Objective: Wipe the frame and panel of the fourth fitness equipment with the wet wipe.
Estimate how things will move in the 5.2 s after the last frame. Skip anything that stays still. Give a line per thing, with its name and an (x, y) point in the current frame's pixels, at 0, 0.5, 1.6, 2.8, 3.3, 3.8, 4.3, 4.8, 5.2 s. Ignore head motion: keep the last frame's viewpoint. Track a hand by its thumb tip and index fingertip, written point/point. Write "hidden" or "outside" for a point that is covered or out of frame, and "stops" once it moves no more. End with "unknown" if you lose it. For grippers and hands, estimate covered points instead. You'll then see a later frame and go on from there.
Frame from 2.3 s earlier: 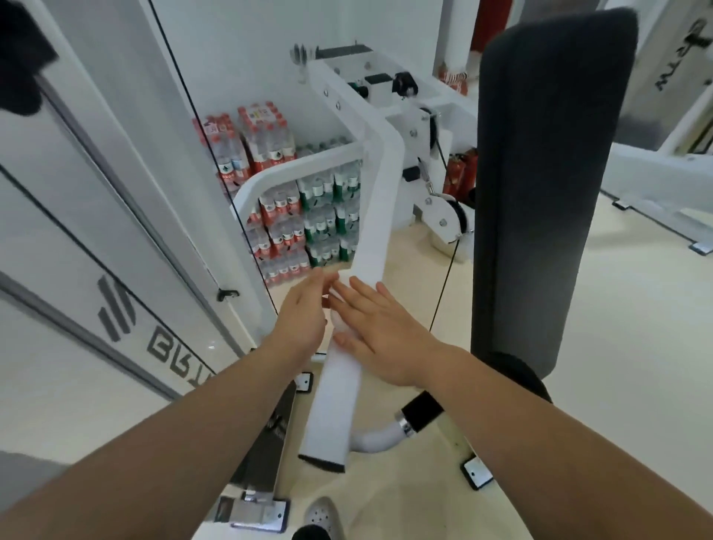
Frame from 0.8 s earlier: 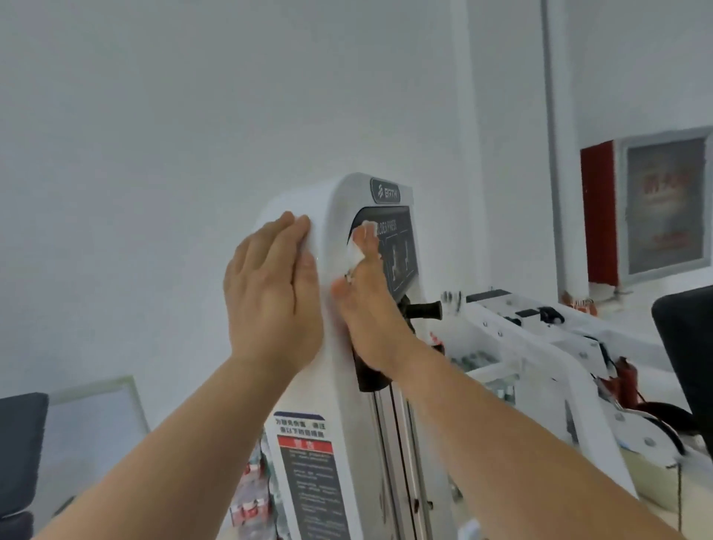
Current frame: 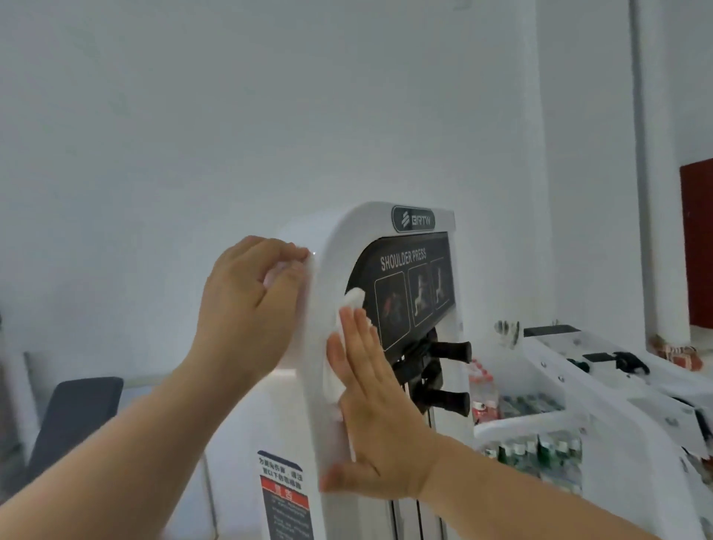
white wet wipe: (344, 328) (370, 324) (407, 289) (404, 226) (393, 243) (401, 233) (417, 292) (436, 242) (434, 234)
left hand: (286, 261)/(307, 250) (333, 240)/(328, 219) (330, 225)/(329, 210) (337, 227)/(333, 212) (327, 244)/(330, 223) (383, 249)/(378, 204) (380, 247)/(374, 209) (386, 246)/(384, 209) (422, 242)/(412, 203)
right hand: (314, 449)/(334, 326) (358, 418)/(357, 318) (396, 297)/(399, 277) (388, 225)/(408, 210) (373, 269)/(392, 223) (391, 256)/(404, 207) (398, 301)/(419, 272) (416, 229)/(434, 231) (419, 241)/(435, 212)

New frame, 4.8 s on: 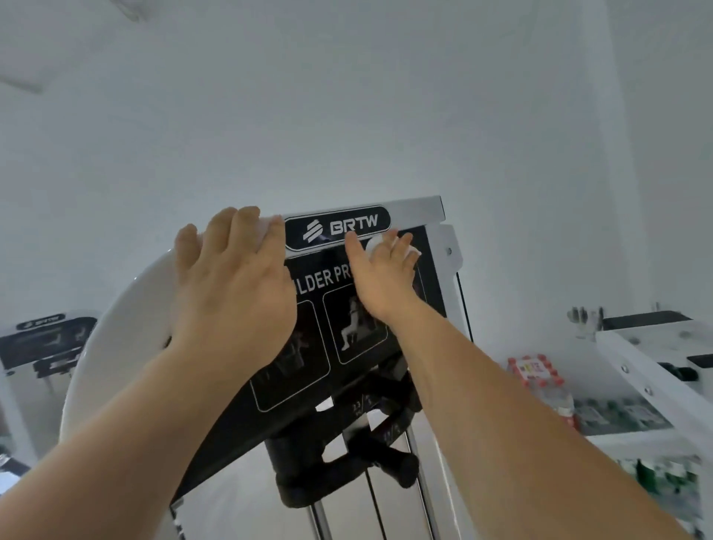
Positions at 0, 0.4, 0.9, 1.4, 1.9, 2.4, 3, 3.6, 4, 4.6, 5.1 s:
white wet wipe: (384, 247) (382, 237) (390, 285) (434, 309) (409, 224) (418, 284) (334, 316) (125, 397) (66, 338) (19, 407) (42, 455)
left hand: (270, 274)/(266, 226) (327, 260)/(316, 209) (336, 274)/(313, 214) (400, 302)/(395, 242) (408, 300)/(395, 241) (398, 296)/(381, 247) (241, 334)/(235, 286) (32, 526)/(60, 440) outside/(69, 463) outside/(28, 486) outside/(22, 506)
right hand: (342, 237)/(391, 231) (354, 250)/(387, 207) (371, 315)/(388, 261) (415, 317)/(440, 287) (398, 235)/(411, 197) (404, 292)/(421, 259) (291, 343)/(334, 287) (35, 454)/(162, 332) outside/(91, 309) outside/(54, 355) outside/(62, 427)

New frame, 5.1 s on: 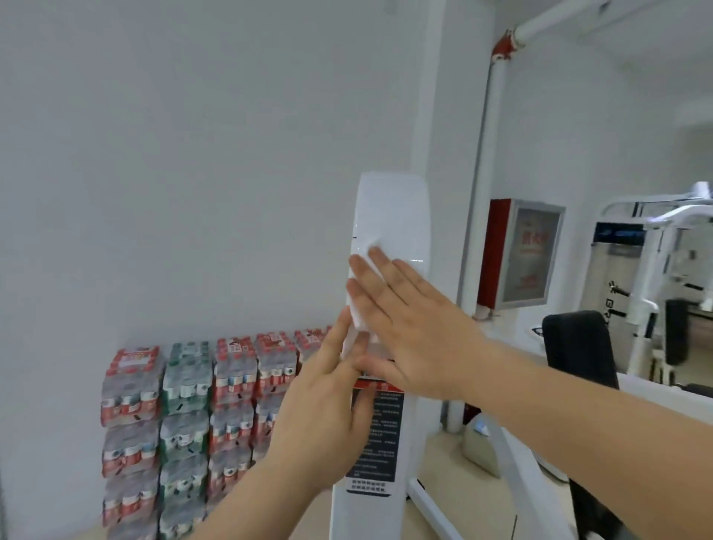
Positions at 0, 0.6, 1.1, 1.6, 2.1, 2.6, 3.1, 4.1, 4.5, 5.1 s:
white wet wipe: (365, 289) (381, 300) (402, 326) (401, 326) (381, 357) (381, 404) (378, 415) (372, 513) outside outside
left hand: (376, 381)/(369, 319) (335, 431)/(333, 377) (312, 460)/(338, 418) (313, 458)/(331, 422) (313, 464)/(336, 422) (321, 463)/(342, 434) (308, 480)/(337, 462) outside/(330, 523) outside outside
right hand: (356, 360)/(356, 275) (356, 376)/(371, 290) (356, 384)/(387, 309) (349, 375)/(383, 305) (339, 416)/(364, 343) (351, 466)/(374, 389) (342, 463)/(376, 394) (330, 534)/(379, 489) outside/(376, 521) outside

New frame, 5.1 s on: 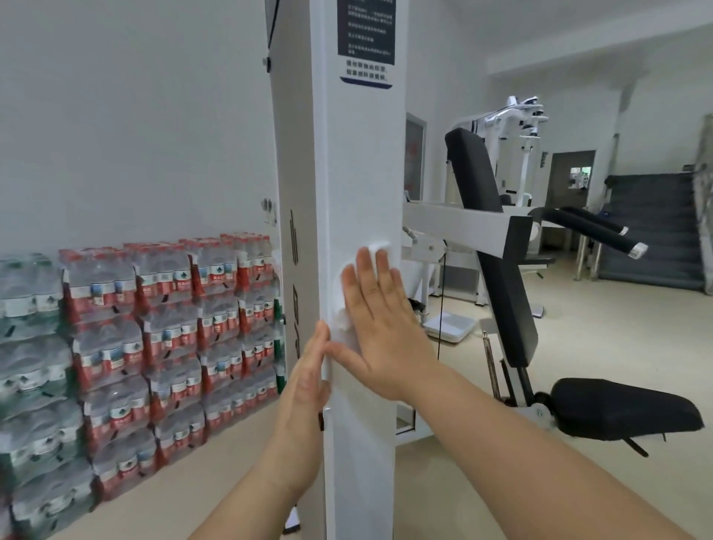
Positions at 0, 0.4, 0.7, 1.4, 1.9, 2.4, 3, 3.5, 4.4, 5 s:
white wet wipe: (359, 289) (358, 329) (378, 270) (367, 311) (367, 416) (367, 503) (370, 520) outside outside outside
left hand: (323, 365)/(331, 321) (318, 377)/(329, 330) (313, 371)/(332, 335) (294, 405)/(334, 385) (306, 456)/(335, 427) (305, 506)/(335, 475) outside/(336, 513) outside/(340, 535) outside outside
right hand: (327, 332)/(355, 260) (326, 386)/(349, 315) (335, 320)/(369, 253) (327, 355)/(363, 290) (329, 456)/(365, 397) outside/(360, 486) outside/(360, 508) outside/(359, 533) outside outside

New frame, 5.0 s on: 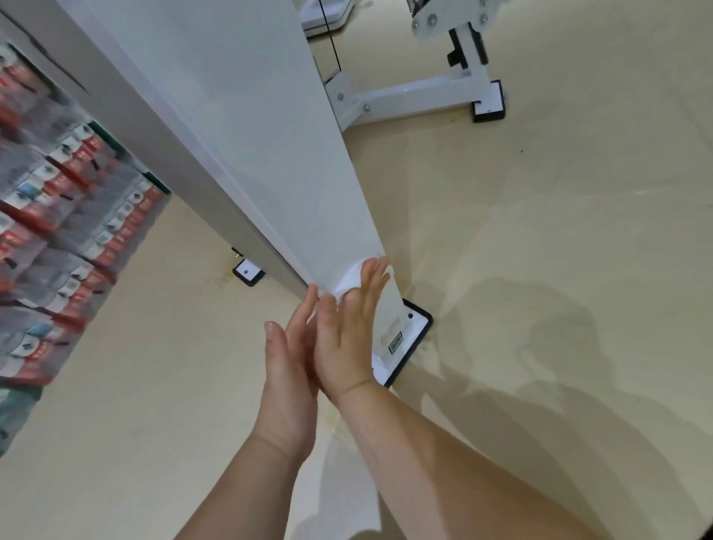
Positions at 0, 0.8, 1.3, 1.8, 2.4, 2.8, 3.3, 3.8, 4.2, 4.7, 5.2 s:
white wet wipe: (356, 279) hidden hidden (266, 195) (303, 283) (353, 336) (356, 343) (356, 340) (360, 345) (295, 284) outside
left hand: (281, 308)/(337, 288) (365, 327)/(344, 287) unknown
right hand: (324, 289)/(362, 266) (409, 300)/(402, 318) unknown

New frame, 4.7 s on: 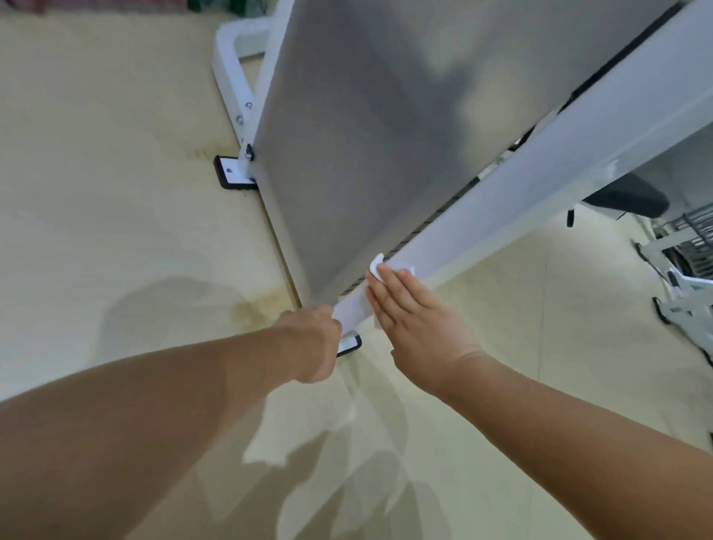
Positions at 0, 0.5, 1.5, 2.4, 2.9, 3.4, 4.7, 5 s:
white wet wipe: (384, 268) outside hidden hidden hidden hidden hidden hidden
left hand: (325, 348)/(324, 339) (683, 157)/(668, 45) unknown
right hand: (387, 330)/(369, 280) outside unknown

